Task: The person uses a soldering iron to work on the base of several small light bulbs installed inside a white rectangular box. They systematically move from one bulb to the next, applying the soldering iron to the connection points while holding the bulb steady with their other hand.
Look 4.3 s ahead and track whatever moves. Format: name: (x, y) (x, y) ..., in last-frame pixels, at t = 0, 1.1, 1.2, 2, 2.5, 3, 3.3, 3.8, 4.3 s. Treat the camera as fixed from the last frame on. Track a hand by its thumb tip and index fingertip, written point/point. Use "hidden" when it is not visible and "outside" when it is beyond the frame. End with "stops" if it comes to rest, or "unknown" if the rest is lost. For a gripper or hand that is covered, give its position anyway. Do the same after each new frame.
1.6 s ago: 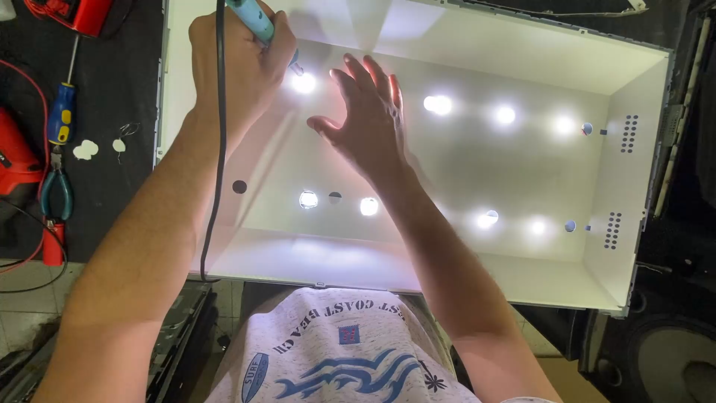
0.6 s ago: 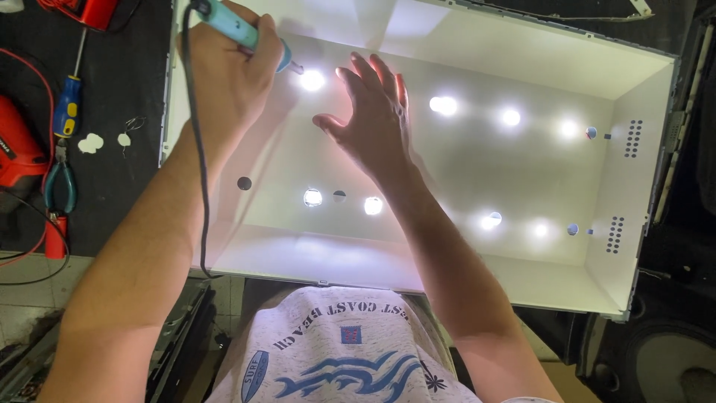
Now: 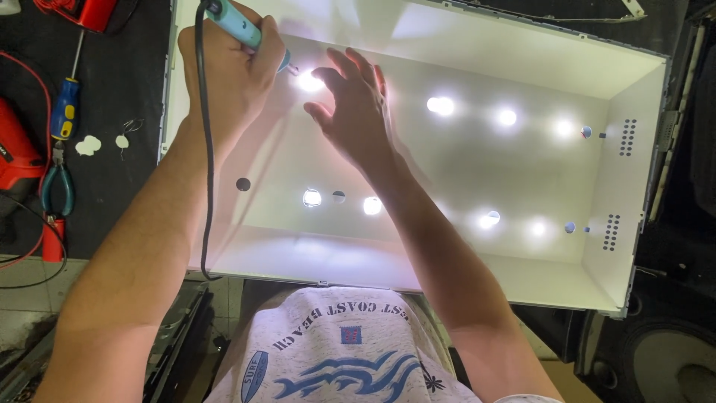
teal soldering iron: (244, 30) (248, 46) (248, 47) (250, 52) (252, 56) (254, 57) (255, 59) (258, 59) (260, 61)
left hand: (265, 22)/(244, 69) (269, 33)/(250, 74) (268, 36)/(245, 77) (271, 39)/(258, 73) (274, 42)/(259, 77) (276, 45)/(262, 74) (276, 47)/(259, 79) (278, 47)/(259, 83) (279, 47)/(260, 86)
right hand: (308, 105)/(315, 80) (310, 108)/(323, 70) stops

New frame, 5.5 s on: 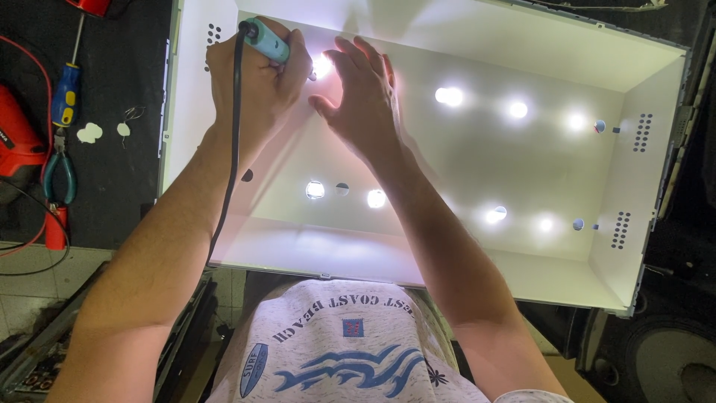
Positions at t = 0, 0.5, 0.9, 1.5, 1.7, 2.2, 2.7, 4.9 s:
teal soldering iron: (273, 46) (273, 43) (274, 41) (185, 25) (146, 46) (88, 96) (93, 115) hidden
left hand: (290, 34)/(279, 76) (293, 32)/(285, 71) (296, 29)/(296, 69) outside (152, 8)/(168, 23) (93, 56)/(105, 69) (98, 84)/(115, 95) (210, 288)/(248, 286)
right hand: (313, 98)/(326, 57) (314, 99)/(325, 58) (313, 98)/(329, 48) (312, 78)/(313, 66) (321, 66)/(323, 71) (323, 56)/(321, 60) (326, 47)/(328, 52) (556, 312)/(571, 300)

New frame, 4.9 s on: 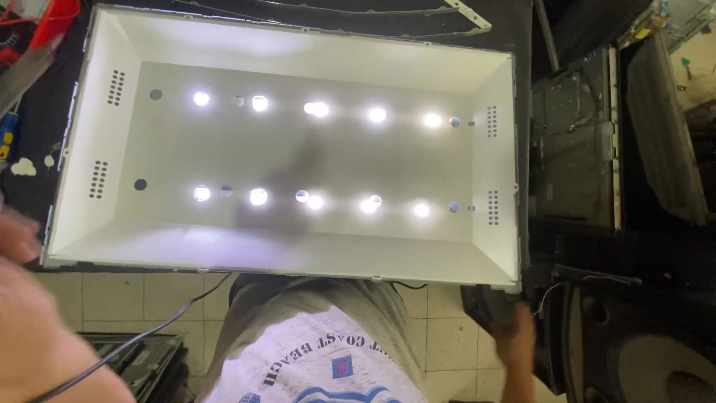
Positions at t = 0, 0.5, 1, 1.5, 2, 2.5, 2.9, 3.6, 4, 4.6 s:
teal soldering iron: hidden (116, 161) (268, 202) (280, 199) (281, 200) (290, 203) (310, 212) (285, 202) (289, 205) (295, 207)
left hand: outside/(54, 216) (158, 139)/(155, 140) (283, 179)/(278, 193) (297, 180)/(288, 192) (302, 186)/(290, 191) (308, 184)/(298, 193) (324, 191)/(317, 201) (302, 182)/(293, 194) (306, 183)/(298, 194) (312, 184)/(304, 196)
right hand: (503, 320)/(518, 306) (519, 212)/(523, 204) (355, 218)/(350, 203) (351, 219)/(350, 202) (349, 220)/(347, 204) (346, 218)/(345, 204) (348, 219)/(347, 203) (353, 218)/(353, 196) stops

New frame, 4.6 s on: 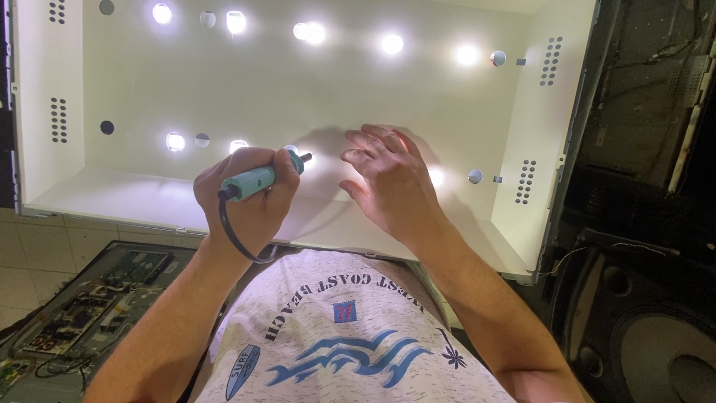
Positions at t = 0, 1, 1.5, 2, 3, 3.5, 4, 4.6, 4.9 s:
teal soldering iron: (263, 178) (264, 187) (263, 188) (261, 190) (247, 191) (251, 194) (250, 194) (246, 196) (209, 186)
left hand: (284, 151)/(276, 164) (288, 157)/(278, 172) (289, 161)/(276, 174) (287, 162)/(274, 176) (273, 165)/(259, 178) (275, 168)/(263, 179) (274, 169)/(262, 178) (270, 169)/(258, 180) (240, 158)/(229, 171)

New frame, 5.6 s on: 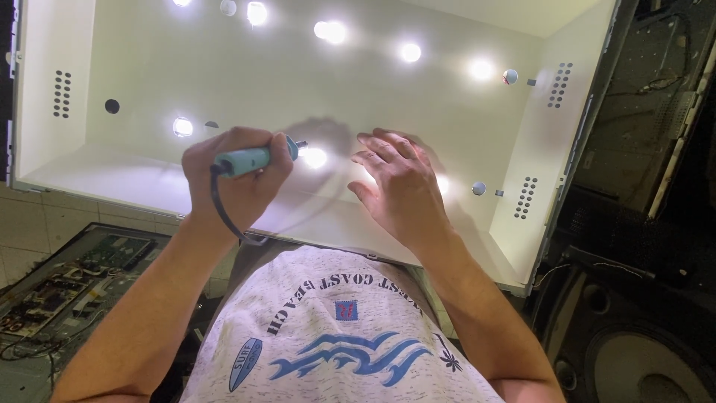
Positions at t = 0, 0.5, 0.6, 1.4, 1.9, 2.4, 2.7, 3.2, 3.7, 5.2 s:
teal soldering iron: (256, 158) (261, 151) (261, 150) (249, 146) (258, 146) (266, 142) (262, 146) (256, 147) (244, 150) (231, 167)
left hand: (283, 132)/(268, 147) (291, 132)/(276, 145) (291, 130)/(275, 145) (282, 126)/(270, 143) (285, 124)/(274, 142) (292, 124)/(278, 141) (288, 125)/(274, 143) (281, 126)/(270, 145) (273, 126)/(263, 145) (261, 139)/(253, 159)
right hand: (352, 186)/(354, 159) (351, 185)/(354, 158) (351, 185)/(354, 159) (350, 185)/(354, 158) (331, 185)/(335, 162) (322, 177)/(328, 153) (323, 175)/(327, 152) (324, 175)/(325, 151) (322, 169)/(321, 154) (325, 160)/(326, 157)

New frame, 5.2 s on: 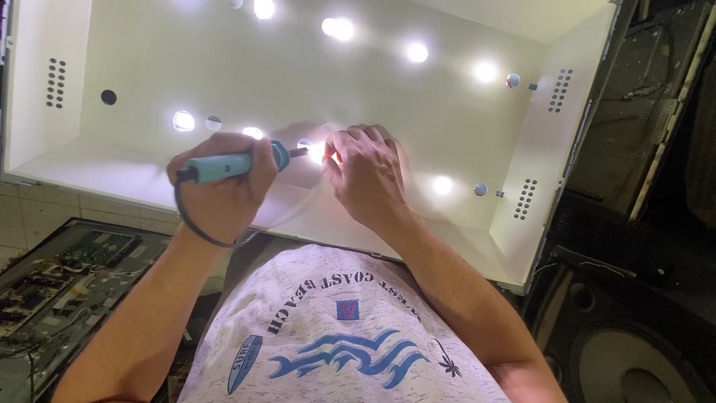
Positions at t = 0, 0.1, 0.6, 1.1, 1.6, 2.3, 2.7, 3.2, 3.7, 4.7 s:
teal soldering iron: (237, 165) (249, 163) (253, 169) (251, 175) (250, 184) (252, 204) (257, 208) (260, 213) (261, 214) (266, 219)
left hand: (269, 137)/(259, 157) (275, 138)/(265, 154) (279, 142)/(267, 160) (278, 148)/(267, 164) (276, 158)/(263, 169) (280, 178)/(265, 187) (283, 184)/(269, 192) (291, 191)/(274, 195) (292, 193)/(275, 197) (300, 200)/(280, 199)

